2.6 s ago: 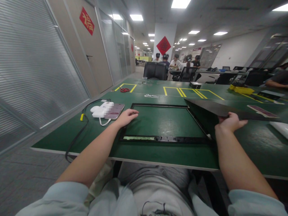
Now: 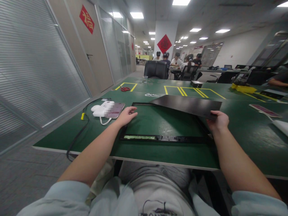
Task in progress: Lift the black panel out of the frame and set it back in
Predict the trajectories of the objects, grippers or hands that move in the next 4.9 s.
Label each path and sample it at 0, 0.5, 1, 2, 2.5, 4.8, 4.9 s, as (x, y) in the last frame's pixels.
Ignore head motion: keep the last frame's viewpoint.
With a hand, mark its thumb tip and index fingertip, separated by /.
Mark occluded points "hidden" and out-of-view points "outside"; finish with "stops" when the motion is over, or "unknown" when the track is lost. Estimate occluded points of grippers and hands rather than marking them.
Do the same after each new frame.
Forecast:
black flat panel: (191, 106) (178, 104) (173, 96) (165, 112) (165, 114) (164, 119) (164, 119)
left hand: (137, 114)/(137, 110) (137, 109)/(135, 106) (135, 108)/(132, 103) (136, 111)/(130, 108) (137, 113)/(132, 111) (137, 117)/(132, 117) (137, 117)/(132, 116)
right hand: (210, 112)/(215, 109) (216, 112)/(215, 103) (204, 113)/(207, 107) (196, 118)/(197, 113) (194, 119)/(196, 115) (192, 121)/(194, 120) (192, 122)/(194, 119)

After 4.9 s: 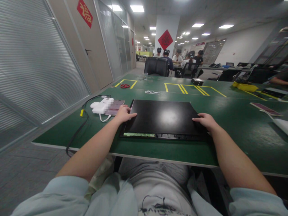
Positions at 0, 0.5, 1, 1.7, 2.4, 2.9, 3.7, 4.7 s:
left hand: (136, 114)/(132, 114) (137, 115)/(132, 113) (136, 115)/(135, 111) (134, 114)/(134, 108) (129, 114)/(133, 109) (131, 112)/(133, 104) (132, 107)/(128, 100) (135, 103)/(135, 106)

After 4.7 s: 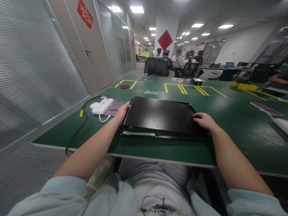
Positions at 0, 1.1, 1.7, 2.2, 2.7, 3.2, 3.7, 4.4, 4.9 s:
black flat panel: (162, 115) (163, 112) (164, 108) (171, 109) (201, 103) (209, 105) (217, 107) (212, 106) (210, 104)
left hand: (134, 103)/(134, 106) (138, 108)/(135, 106) unknown
right hand: (194, 119)/(191, 117) (194, 116)/(196, 112) (202, 108)/(196, 106) (209, 108)/(205, 103) (217, 108)/(220, 105) unknown

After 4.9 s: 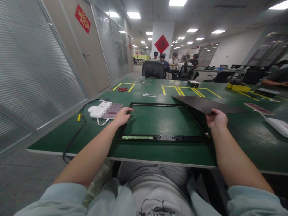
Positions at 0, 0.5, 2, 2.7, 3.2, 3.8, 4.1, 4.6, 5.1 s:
black flat panel: (206, 105) (185, 102) (163, 112) stops
left hand: (130, 116)/(134, 112) (128, 103)/(130, 104) (136, 114)/(133, 109) (137, 116)/(133, 110) (137, 116)/(133, 107) (137, 116)/(134, 107) (137, 116)/(134, 107) (137, 116)/(133, 108) (137, 117)/(133, 111)
right hand: (210, 109)/(214, 108) (217, 109)/(217, 103) (192, 118)/(190, 113) (193, 116)/(193, 114) stops

